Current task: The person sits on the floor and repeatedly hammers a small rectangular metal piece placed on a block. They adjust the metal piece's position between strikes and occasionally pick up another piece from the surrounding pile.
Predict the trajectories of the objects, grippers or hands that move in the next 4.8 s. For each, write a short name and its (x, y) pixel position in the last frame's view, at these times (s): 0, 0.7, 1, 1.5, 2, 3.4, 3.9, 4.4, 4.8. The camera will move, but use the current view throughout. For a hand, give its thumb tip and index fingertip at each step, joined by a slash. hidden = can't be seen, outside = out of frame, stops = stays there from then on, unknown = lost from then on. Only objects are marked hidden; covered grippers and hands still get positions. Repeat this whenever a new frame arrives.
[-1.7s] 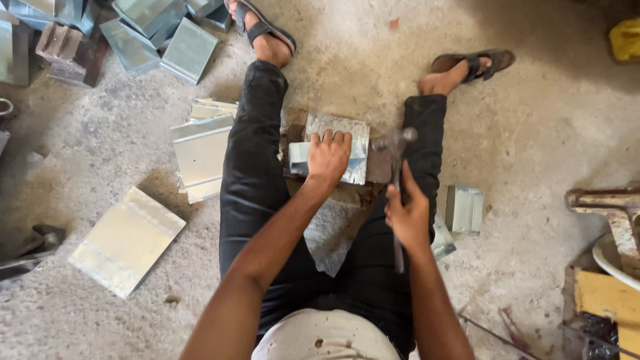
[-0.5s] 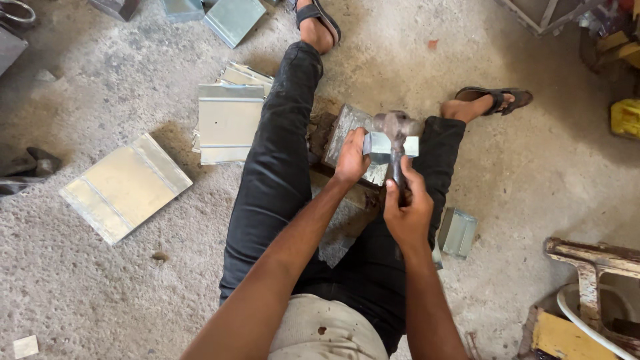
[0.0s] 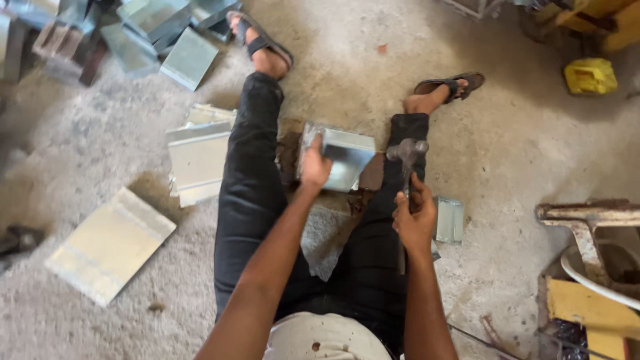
ball-peen hammer: (406, 185) (389, 198) (383, 192) (426, 188) (407, 207) (385, 198) (380, 194) (379, 204) (384, 204)
folded sheet-metal box: (345, 160) (322, 147) (328, 149) (329, 163) (350, 151) (327, 150) (331, 173) (326, 154) (316, 153)
left hand: (324, 154)/(322, 133) (327, 173)/(336, 166) (345, 174)/(339, 164) (357, 146)/(338, 156) (331, 142)/(326, 144) (353, 162)/(343, 158) (312, 165)/(312, 153) (319, 159)/(298, 144) (344, 157)/(354, 145)
right hand: (398, 192)/(410, 175) (382, 203)/(392, 188) (378, 194)/(385, 177) (409, 208)/(428, 191) (398, 227)/(414, 204) (377, 208)/(391, 187) (374, 203)/(385, 183) (371, 210)/(381, 192) (375, 210)/(392, 189)

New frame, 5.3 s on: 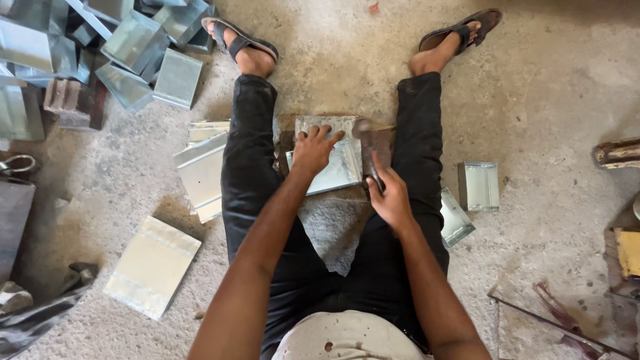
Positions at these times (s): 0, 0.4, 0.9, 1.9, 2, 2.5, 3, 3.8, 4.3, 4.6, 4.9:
ball-peen hammer: (372, 165) (377, 191) (416, 154) (411, 152) (351, 156) (333, 164) (389, 157) (366, 168) (372, 190) (358, 162) (361, 163)
folded sheet-metal box: (325, 168) (321, 161) (319, 159) (352, 146) (351, 147) (352, 146) (332, 159) (318, 156) (309, 177) stops
left hand: (330, 148)/(342, 133) (329, 150)/(343, 134) (332, 147)/(332, 145) (329, 159)/(324, 144) (330, 160)/(324, 144) (329, 159)/(327, 146) (309, 165)/(301, 144) (296, 163)/(293, 143) (289, 170)/(281, 138) (290, 165)/(285, 137) (291, 165)/(285, 137)
right hand: (369, 179)/(375, 153) (372, 201)/(381, 176) (400, 182)/(419, 158) (383, 203)/(407, 170) (349, 192)/(349, 161) (346, 197)/(342, 163) (391, 193)/(403, 159) (372, 197)/(378, 165) (369, 206)/(377, 182) (359, 185)/(365, 158) (365, 190)/(368, 162)

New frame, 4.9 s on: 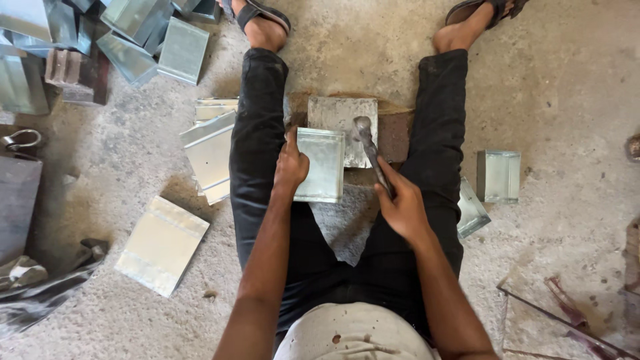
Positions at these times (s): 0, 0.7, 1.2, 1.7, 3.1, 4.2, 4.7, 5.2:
ball-peen hammer: (373, 158) (379, 182) (384, 182) (397, 174) (452, 190) (399, 173) (386, 177) (376, 175)
folded sheet-metal box: (318, 165) (322, 159) (324, 156) (331, 150) (340, 121) (306, 131) (330, 146) (326, 143)
left hand: (299, 155)/(293, 126) (306, 147)/(302, 120) (302, 152)/(301, 126) (306, 146)/(311, 113) (311, 140)/(320, 132) (328, 135)/(328, 133) (288, 126)/(285, 124) (307, 142)/(299, 128)
right hand: (375, 186)/(381, 158) (376, 194)/(385, 170) (378, 192)/(387, 171) (387, 190)/(397, 172) (426, 235)/(453, 213) (390, 202)/(406, 178) (371, 186)/(387, 170) (360, 184)/(377, 166)

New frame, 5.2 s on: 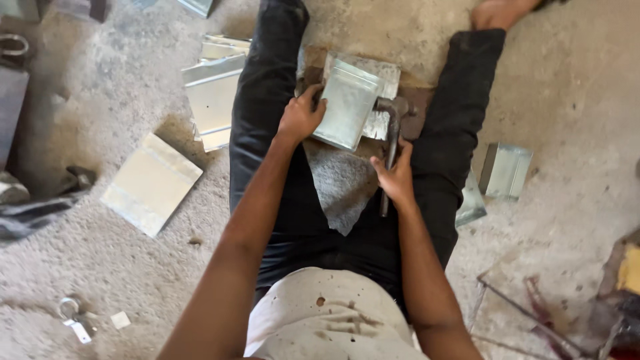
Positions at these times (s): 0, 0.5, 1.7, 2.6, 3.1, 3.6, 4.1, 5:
ball-peen hammer: (391, 148) (397, 146) (381, 135) (377, 149) (392, 155) stops
folded sheet-metal box: (347, 104) (342, 97) (387, 78) (353, 76) outside hidden hidden hidden
folded sheet-metal box: (471, 202) (471, 202) (471, 202) (471, 202) (471, 202) (471, 202) (459, 219) (373, 92)
left hand: (326, 99)/(320, 83) (318, 106)/(316, 88) (343, 109)/(361, 85) (328, 81)/(322, 57) (318, 70)/(301, 43) (338, 103)/(328, 80) (328, 120)/(331, 113) (335, 130)/(335, 115)
right hand: (373, 155)/(394, 140) (387, 152)/(401, 141) (375, 157)/(385, 127) (371, 159)/(381, 143) (380, 162)/(392, 145) (462, 167)/(467, 161) (434, 234)/(442, 229) (400, 126)/(391, 114)

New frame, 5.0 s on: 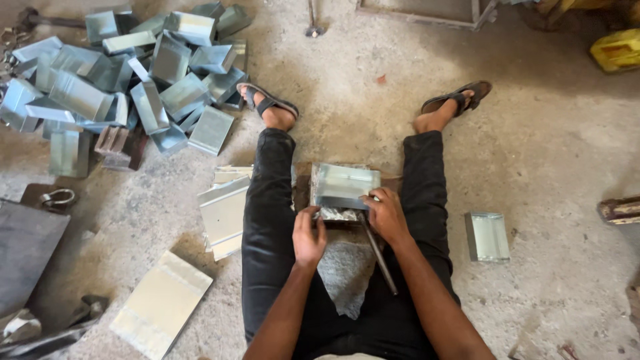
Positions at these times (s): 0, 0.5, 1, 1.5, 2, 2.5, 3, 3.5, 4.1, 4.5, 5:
ball-peen hammer: (374, 245) (373, 243) (394, 246) (392, 206) (387, 222) (432, 188) (399, 189) (393, 212) (344, 217) (389, 227) (383, 239)
folded sheet-metal box: (346, 187) (332, 190) (330, 197) (333, 209) (334, 208) (330, 207) (332, 208) (331, 208) (367, 200) (332, 210) (323, 196)
left hand: (319, 218)/(317, 206) (328, 213)/(329, 209) (330, 177)/(344, 164) (330, 190)/(349, 178) (333, 189)/(346, 182) (339, 190)/(338, 190) (338, 192)/(337, 191) (334, 193)/(335, 189) (334, 213)/(326, 195) (313, 194)/(318, 170) (331, 217)/(335, 210)
right hand: (372, 206)/(362, 198) (370, 253)/(368, 247) (384, 264)/(394, 242) (383, 223)/(396, 195) (378, 225)/(385, 204) (417, 207)/(436, 182) (392, 203)/(400, 175) (386, 220)/(395, 194) (341, 232)/(343, 194) (378, 235)/(389, 208) (375, 246)/(386, 222)

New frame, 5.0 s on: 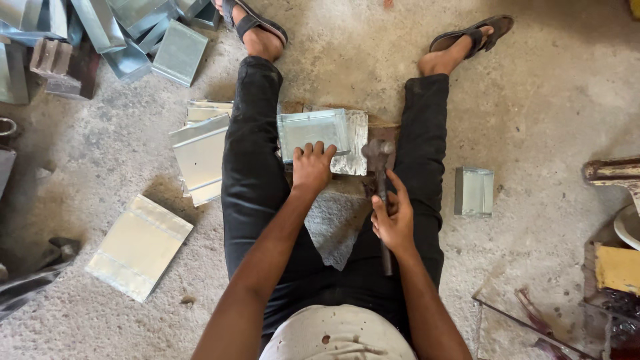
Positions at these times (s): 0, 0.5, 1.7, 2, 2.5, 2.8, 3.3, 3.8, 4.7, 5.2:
ball-peen hammer: (382, 190) (385, 203) (372, 192) (374, 188) (375, 184) (380, 177) (382, 169) (363, 182) (376, 170) (383, 151)
folded sheet-metal box: (314, 134) (317, 135) (340, 134) (313, 143) (324, 156) (331, 160) (336, 161) (321, 155) (318, 152) (314, 165)
left hand: (325, 160)/(329, 153) (313, 128)/(309, 135) (319, 141)/(319, 139) (343, 151)/(338, 145) (339, 143)/(331, 116) (347, 144)/(338, 120) (356, 143)/(344, 116) (342, 145)/(334, 116) (312, 143)/(332, 113) (298, 148)/(290, 120)
right hand: (374, 197)/(387, 172) (378, 214)/(396, 182) (363, 197)/(378, 172) (365, 188)/(379, 168) (366, 184)/(379, 168) (370, 187)/(383, 170) (364, 172)/(382, 151) (351, 185)/(367, 165) (365, 175)/(382, 152) (387, 173)/(392, 145)

